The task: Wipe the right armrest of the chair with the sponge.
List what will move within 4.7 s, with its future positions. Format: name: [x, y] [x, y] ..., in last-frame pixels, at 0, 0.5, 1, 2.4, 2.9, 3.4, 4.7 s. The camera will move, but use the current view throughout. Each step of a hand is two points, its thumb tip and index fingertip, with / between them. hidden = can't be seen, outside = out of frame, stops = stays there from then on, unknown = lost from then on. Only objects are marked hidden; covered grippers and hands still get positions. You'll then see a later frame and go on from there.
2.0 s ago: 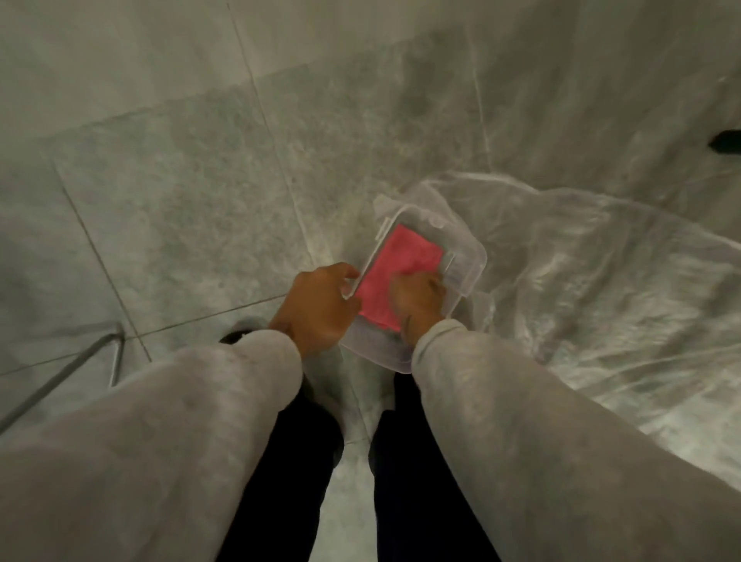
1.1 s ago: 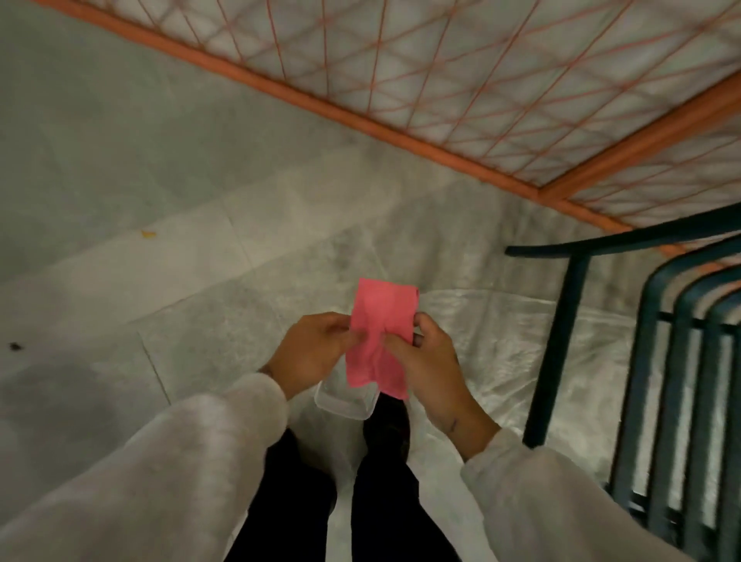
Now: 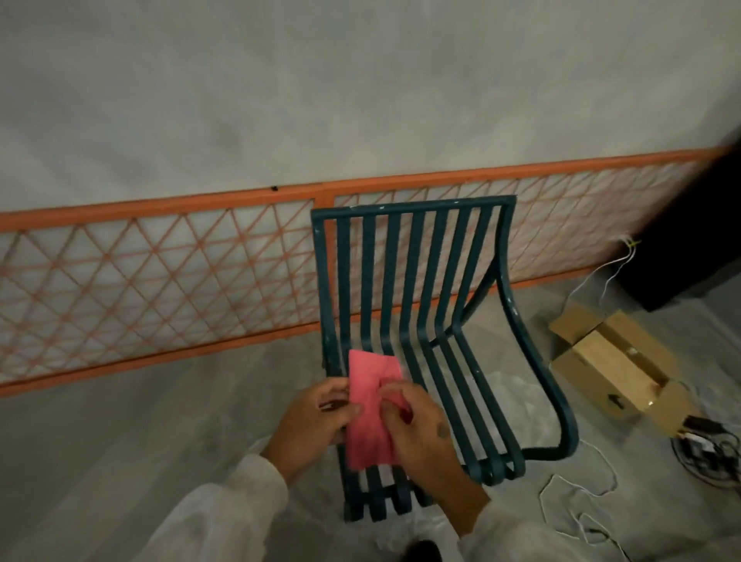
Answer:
pink sponge cloth: [373, 408] [570, 416] [629, 446] [584, 403] [591, 391] [561, 386] [555, 369]
left hand: [362, 407]/[365, 389] [554, 406]/[556, 387] [541, 378]/[540, 374] [545, 375]/[543, 368] [546, 375]/[543, 367] [540, 381]/[540, 375] [530, 322]/[528, 342]
right hand: [382, 401]/[375, 397] [571, 397]/[562, 382] [618, 426]/[628, 407] [578, 383]/[567, 383] [579, 365]/[567, 372] [567, 416]/[548, 385] [563, 384]/[544, 365]

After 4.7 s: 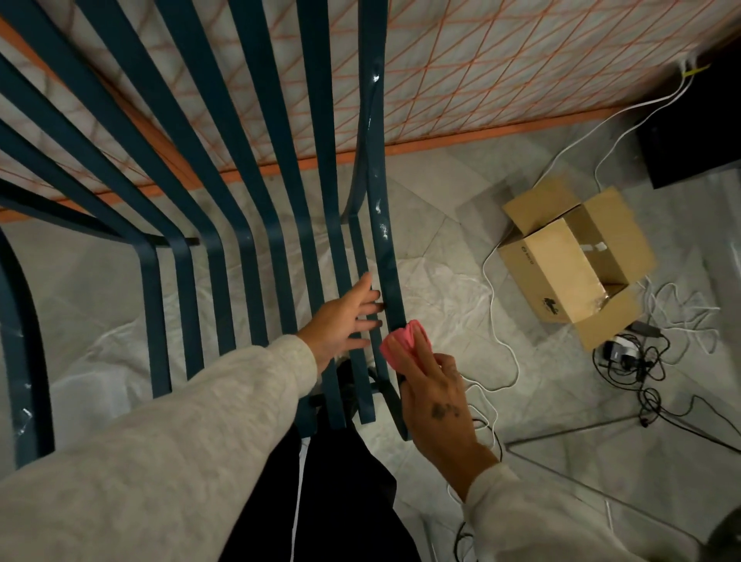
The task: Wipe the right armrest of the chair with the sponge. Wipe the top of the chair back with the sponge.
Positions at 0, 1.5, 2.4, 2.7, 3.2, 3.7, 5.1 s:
pink sponge cloth: [404, 348] [379, 182] [393, 285] [437, 338] [404, 237] [417, 349] [376, 74]
left hand: [373, 272]/[382, 292] [332, 142]/[365, 185] [340, 172]/[369, 208] [347, 202]/[374, 239] [346, 243]/[373, 266] [347, 260]/[383, 292] [318, 2]/[364, 62]
right hand: [407, 375]/[390, 340] [377, 200]/[374, 162] [397, 298]/[385, 278] [438, 318]/[426, 304] [402, 218]/[387, 221] [408, 303]/[394, 325] [387, 103]/[370, 55]

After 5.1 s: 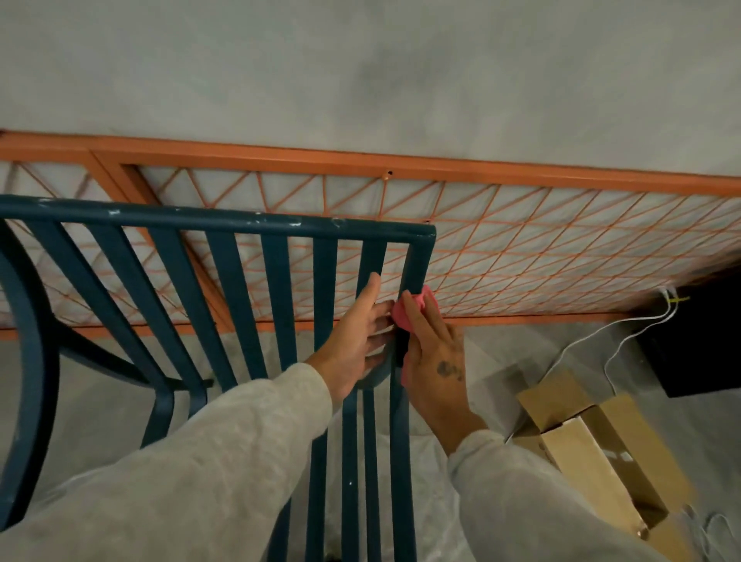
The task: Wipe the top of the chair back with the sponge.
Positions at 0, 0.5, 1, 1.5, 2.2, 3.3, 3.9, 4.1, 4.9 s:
pink sponge cloth: [412, 311] [410, 231] [323, 219] [280, 241] [215, 212] [50, 193] [34, 196] outside [76, 196]
left hand: [379, 276]/[404, 301] [283, 283]/[287, 273] [267, 280]/[276, 247] [253, 283]/[259, 252] [193, 285]/[219, 232] outside outside outside outside
right hand: [418, 334]/[408, 295] [396, 245]/[409, 207] [326, 256]/[315, 199] [277, 213]/[278, 197] [209, 280]/[191, 181] [54, 272]/[3, 163] [42, 276]/outside outside [85, 266]/[37, 152]

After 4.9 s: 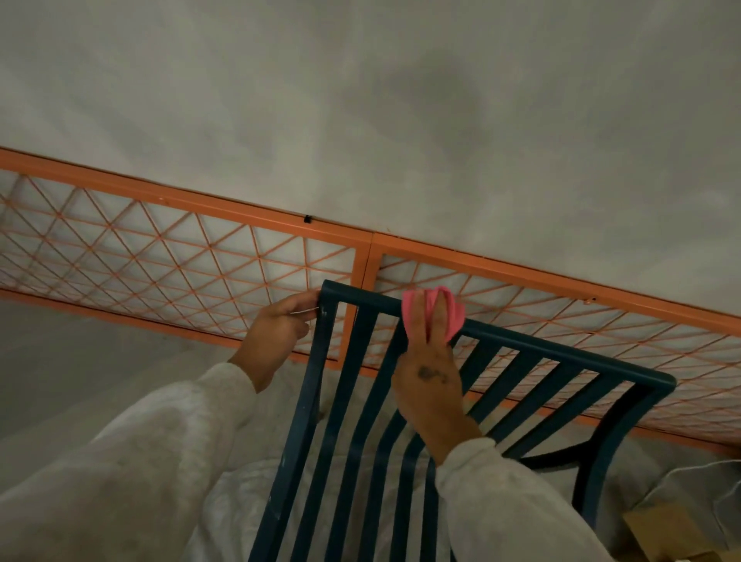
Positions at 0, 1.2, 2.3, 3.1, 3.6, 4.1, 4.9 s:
pink sponge cloth: [433, 314] [309, 373] [325, 399] [302, 440] outside outside outside
left hand: [300, 335]/[327, 296] [276, 439]/[299, 409] [253, 514]/[274, 490] outside outside outside outside
right hand: [411, 359]/[431, 286] [321, 406]/[286, 374] [323, 391]/[337, 352] [299, 440]/[280, 403] outside outside outside

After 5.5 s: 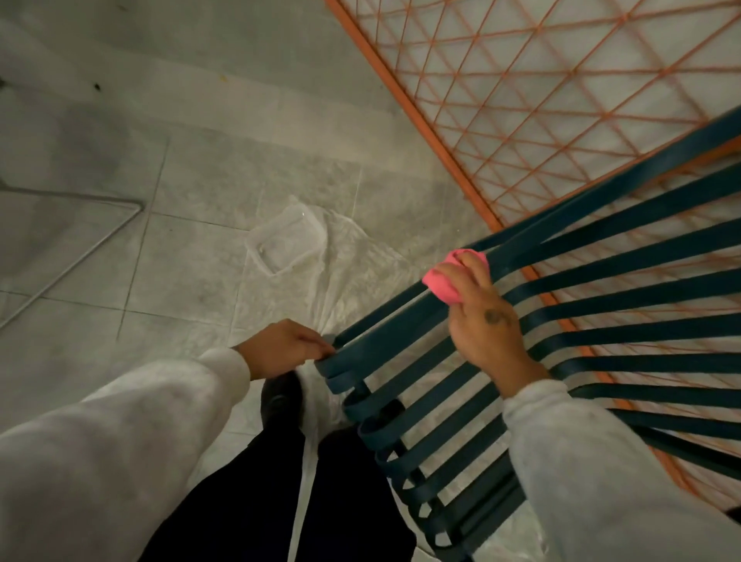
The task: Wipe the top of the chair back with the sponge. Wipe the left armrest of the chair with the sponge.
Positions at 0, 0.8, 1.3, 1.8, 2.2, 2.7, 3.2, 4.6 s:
pink sponge cloth: [455, 276] [476, 257] [324, 370] [352, 352] [451, 277] [539, 215] [471, 196] [473, 259]
left hand: [330, 356]/[341, 357] [296, 366]/[333, 355] [297, 361]/[317, 349] [309, 348]/[336, 339] [405, 306]/[426, 294] [535, 212]/[529, 220] [482, 191]/[487, 180] [457, 259]/[466, 263]
right hand: [456, 306]/[438, 268] [489, 291]/[464, 248] [330, 411]/[311, 359] [358, 390]/[333, 333] [452, 315]/[446, 254] [508, 250]/[533, 182] [495, 202]/[505, 178] [366, 287]/[397, 312]

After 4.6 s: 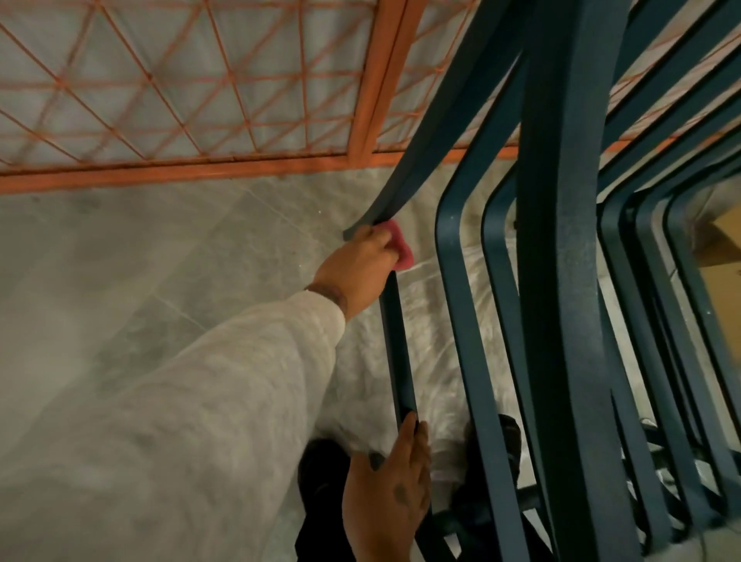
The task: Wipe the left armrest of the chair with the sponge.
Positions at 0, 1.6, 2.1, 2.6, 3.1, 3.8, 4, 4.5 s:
pink sponge cloth: [395, 245] [414, 411] [406, 416] hidden outside [729, 301] outside [720, 266]
left hand: [383, 269]/[394, 256] [414, 436]/[434, 413] [405, 415]/[406, 431] [657, 69]/outside outside [724, 339]/[702, 305] [718, 345]/[693, 310] [705, 357]/[688, 313]
right hand: [365, 450]/[424, 410] [381, 503]/[417, 468] unknown

